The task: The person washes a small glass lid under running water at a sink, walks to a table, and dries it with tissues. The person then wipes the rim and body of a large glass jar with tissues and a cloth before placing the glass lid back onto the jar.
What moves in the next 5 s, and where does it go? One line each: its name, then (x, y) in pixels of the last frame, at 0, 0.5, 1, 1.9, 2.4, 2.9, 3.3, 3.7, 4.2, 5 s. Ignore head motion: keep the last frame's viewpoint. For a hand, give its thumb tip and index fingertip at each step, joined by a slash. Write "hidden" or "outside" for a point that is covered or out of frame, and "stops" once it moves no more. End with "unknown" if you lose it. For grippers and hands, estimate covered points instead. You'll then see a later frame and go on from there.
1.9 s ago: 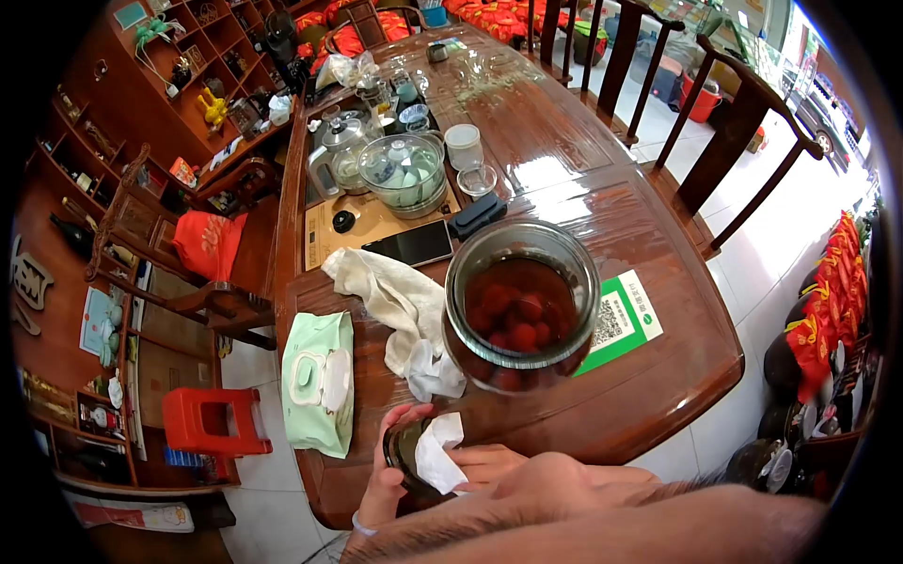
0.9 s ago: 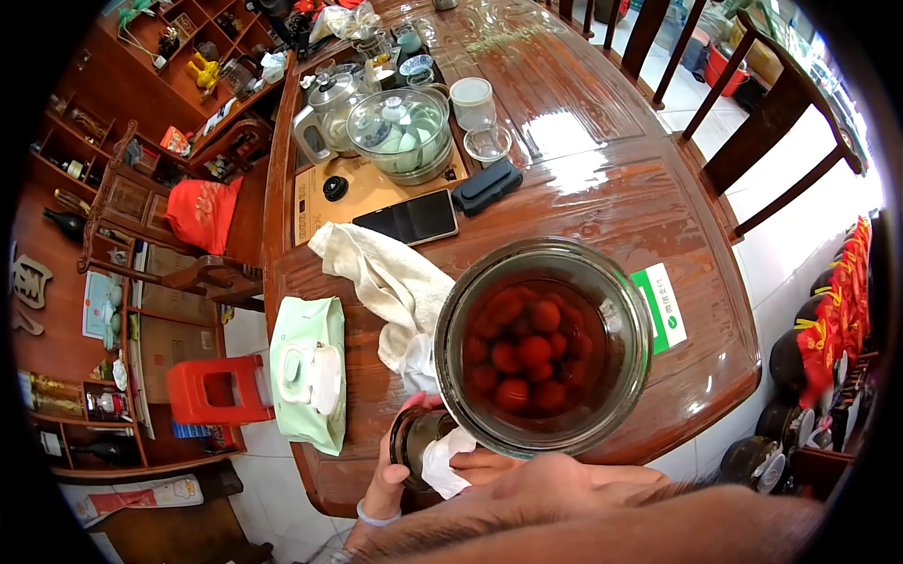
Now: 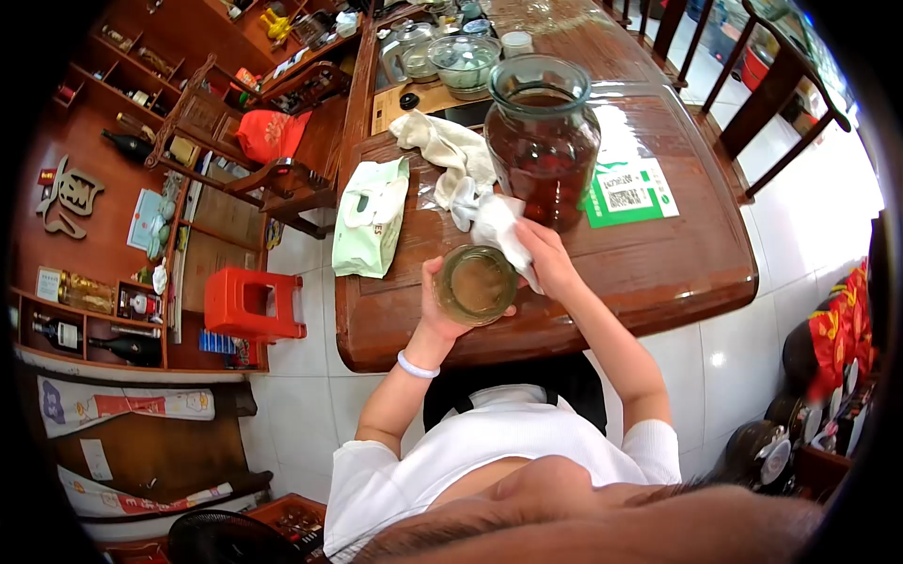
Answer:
round glass jar lid: (476, 283) (468, 280) (472, 266) (477, 264) (489, 297) (476, 278) (471, 273) (437, 245) (540, 50) (558, 70)
white wet wipe: (501, 230) (490, 243) (522, 263) (469, 301) (478, 245) (518, 268) (471, 321) (544, 284) (553, 275) (540, 279)
left hand: (434, 253)/(497, 243) (441, 265)/(490, 250) (442, 255)/(478, 238) (443, 262)/(485, 264) (443, 266)/(508, 260) (440, 262)/(484, 247) (432, 262)/(487, 247) (402, 234)/(442, 212) (569, 63)/outside (590, 111)/(570, 35)
right hand: (517, 229)/(498, 228) (505, 242)/(495, 251) (521, 289)/(521, 286) (469, 321)/(461, 311) (491, 239)/(481, 237) (521, 282)/(521, 279) (498, 319)/(500, 317) (553, 268)/(541, 257) (558, 256)/(551, 252) (552, 263)/(548, 262)

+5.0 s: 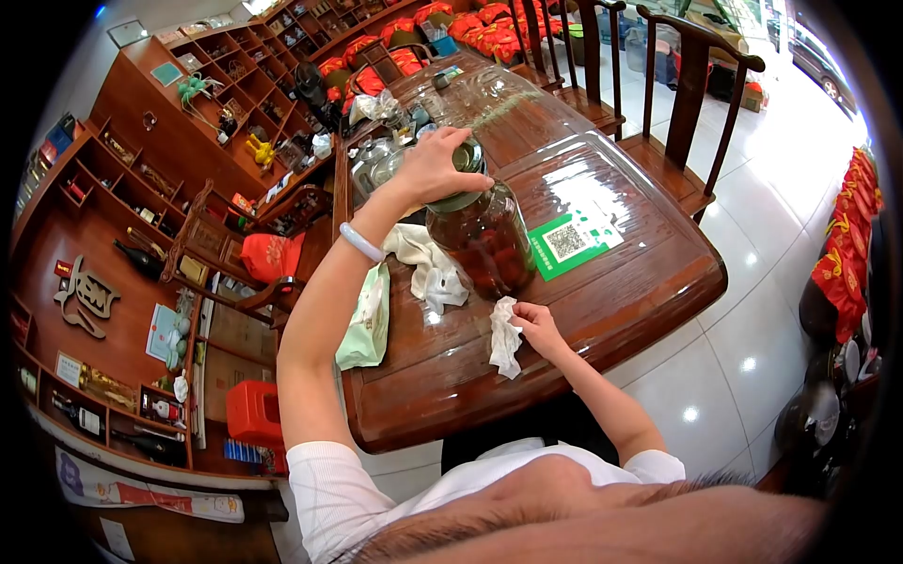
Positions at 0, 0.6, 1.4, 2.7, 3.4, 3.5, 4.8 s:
round glass jar lid: (460, 162) (455, 180) (446, 166) hidden hidden hidden hidden
white wet wipe: (504, 336) (504, 336) (479, 346) (450, 189) (440, 184) (442, 190) (449, 206)
left hand: (486, 186)/(463, 129) (481, 154)/(466, 132) (474, 340)/(477, 331) (477, 179)/(459, 140) (424, 128)/(431, 121) (430, 134)/(434, 127) (487, 169)/(480, 141)
right hand: (510, 320)/(507, 320) (512, 319)/(506, 317) (487, 331)/(481, 320) (467, 147)/(463, 140) (430, 115)/(430, 110) (427, 125)/(427, 118) (465, 118)/(452, 119)

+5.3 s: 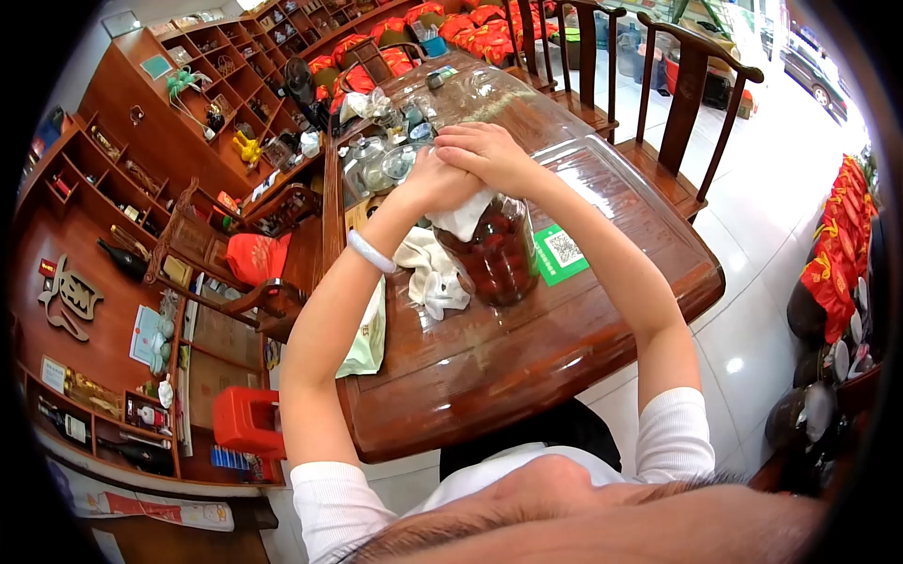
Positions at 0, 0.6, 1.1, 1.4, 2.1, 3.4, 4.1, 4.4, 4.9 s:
white wet wipe: (463, 214) (454, 189) (468, 196) (467, 197) (451, 211) (456, 202) (469, 209) (437, 190) (513, 157)
left hand: (487, 174)/(488, 161) (402, 139)/(414, 127) (426, 152)/(431, 145) (424, 152)/(430, 147) (400, 175)/(428, 160) (405, 149)/(400, 125) (400, 195)/(386, 169) (393, 267)/(395, 255) (416, 291)/(421, 282)
right hand: (445, 156)/(442, 143) (419, 133)/(418, 120) (430, 162)/(435, 144) (431, 159)/(434, 148) (425, 203)/(414, 164) (421, 201)/(421, 160) (417, 201)/(403, 163) (424, 173)/(420, 168) (528, 130)/(515, 139)

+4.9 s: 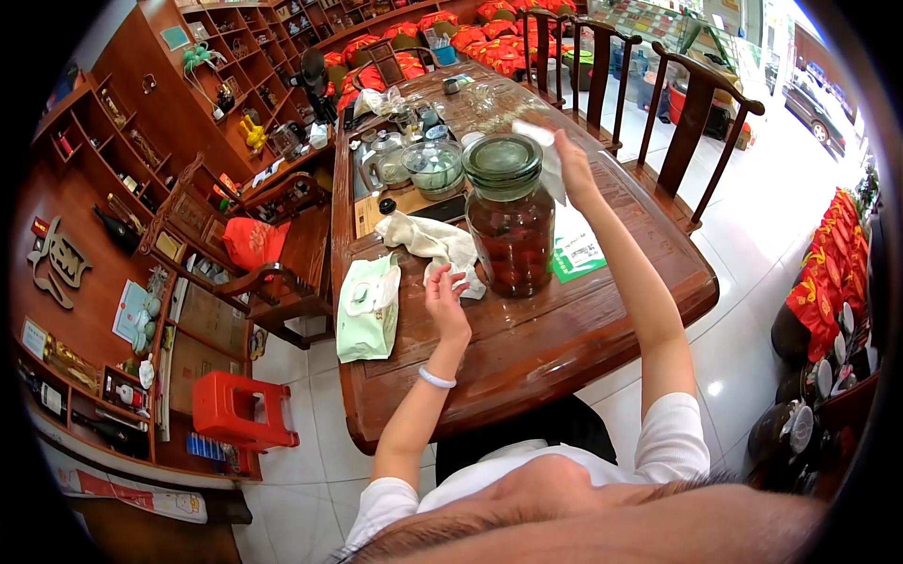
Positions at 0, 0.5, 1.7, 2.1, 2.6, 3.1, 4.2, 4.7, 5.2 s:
white wet wipe: (545, 158) (538, 207) (571, 185) (484, 212) (474, 187) (558, 283) (459, 197) (462, 205) (490, 235)
left hand: (442, 274)/(446, 267) (463, 289)/(461, 281) (452, 291)/(454, 287) (449, 289)/(454, 288) (444, 291)/(449, 290) (451, 288)/(457, 286) (459, 213)/(481, 206) (445, 173)/(470, 170) (511, 270)/(507, 247)
right hand: (562, 135)/(547, 143) (536, 241)/(533, 224) (552, 165)/(543, 164) (493, 159)/(488, 166) (524, 164)/(516, 168) (584, 264)/(556, 252) (564, 295)/(553, 301) (559, 294)/(550, 304) (575, 283)/(558, 280)

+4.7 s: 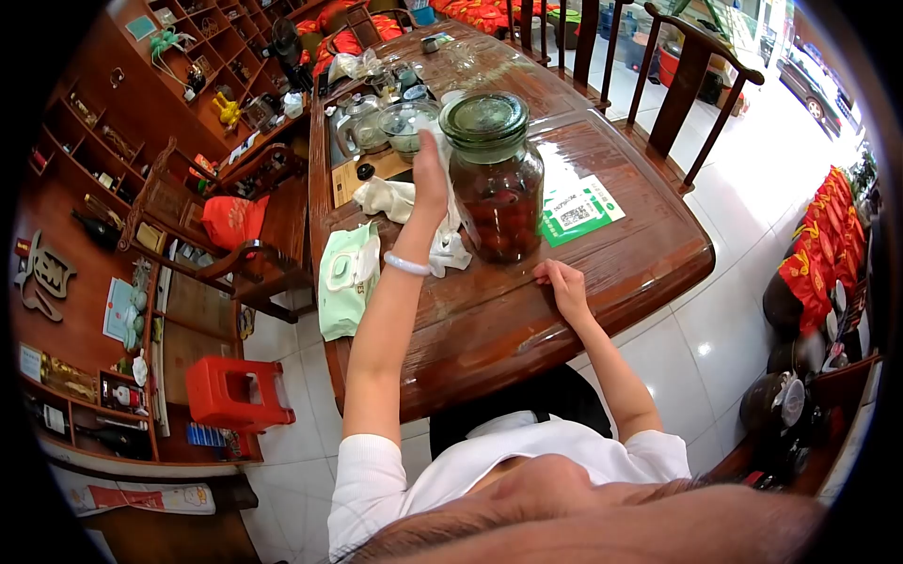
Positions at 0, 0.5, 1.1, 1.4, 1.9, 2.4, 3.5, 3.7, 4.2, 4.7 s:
white wet wipe: (442, 169) (482, 201) (577, 215) (502, 100) (460, 128) (478, 124) (363, 244) (365, 268) (379, 259) (392, 251)
cream cloth towel: (388, 199) (388, 199) (388, 199) (388, 199) (388, 199) (388, 199) (388, 199) (395, 201) (400, 215) (479, 321)
left hand: (422, 136)/(450, 132) (497, 238)/(493, 213) (485, 241)/(490, 227) (454, 244)/(463, 239) (423, 220)/(434, 218) (449, 126)/(445, 110) (362, 252)/(364, 242) (421, 260)/(413, 252) (400, 238)/(399, 231) (387, 263)/(387, 259)
right hand: (550, 260)/(540, 271) (567, 250)/(548, 247) (600, 204)/(573, 196) (490, 128)/(486, 83) (446, 124)/(440, 100) (454, 105)/(459, 96) (418, 237)/(415, 226) (408, 216)/(413, 206) (434, 179)/(431, 171) (422, 307)/(419, 295)

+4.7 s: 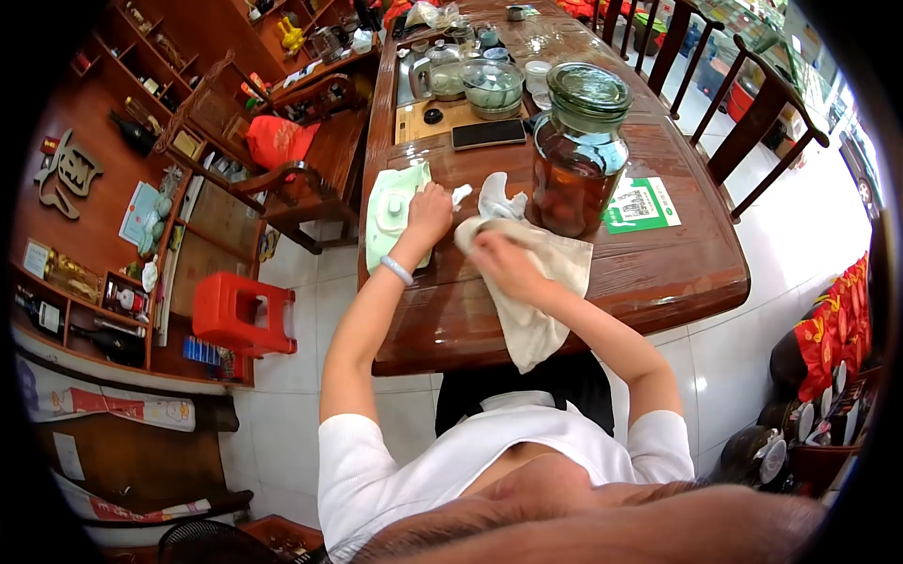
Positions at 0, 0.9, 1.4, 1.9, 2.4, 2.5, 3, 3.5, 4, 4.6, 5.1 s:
white wet wipe: (460, 195) (463, 189) (454, 177) (454, 177) hidden hidden hidden hidden hidden hidden hidden
crumpled grayish-white wipe: (498, 197) (498, 197) (517, 152) (512, 159) (504, 178) (506, 180) (500, 186) (503, 185) (493, 185) (468, 180) (465, 186)
cream cloth towel: (538, 283) (612, 201) (616, 228) (613, 224) (632, 193) (633, 200) (621, 227) (596, 233) (570, 204) (492, 175) (510, 200)
left hand: (446, 207)/(446, 204) (493, 220)/(484, 194) (506, 183)/(501, 156) (507, 186)/(509, 182) (490, 203)/(489, 196) (494, 205)/(494, 197) (485, 204)/(487, 195) (486, 205)/(488, 194) (480, 201)/(482, 192) (467, 197)/(467, 187) (464, 197)/(463, 187)
right hand: (482, 257)/(481, 244) (632, 131)/(624, 127) (634, 169)/(623, 166) (628, 177)/(622, 173) (619, 117)/(611, 118) (611, 140)/(608, 140) (619, 181)/(621, 173) (588, 212)/(594, 211) (536, 208)/(532, 193) (500, 127)/(490, 106) (534, 227)/(526, 209)

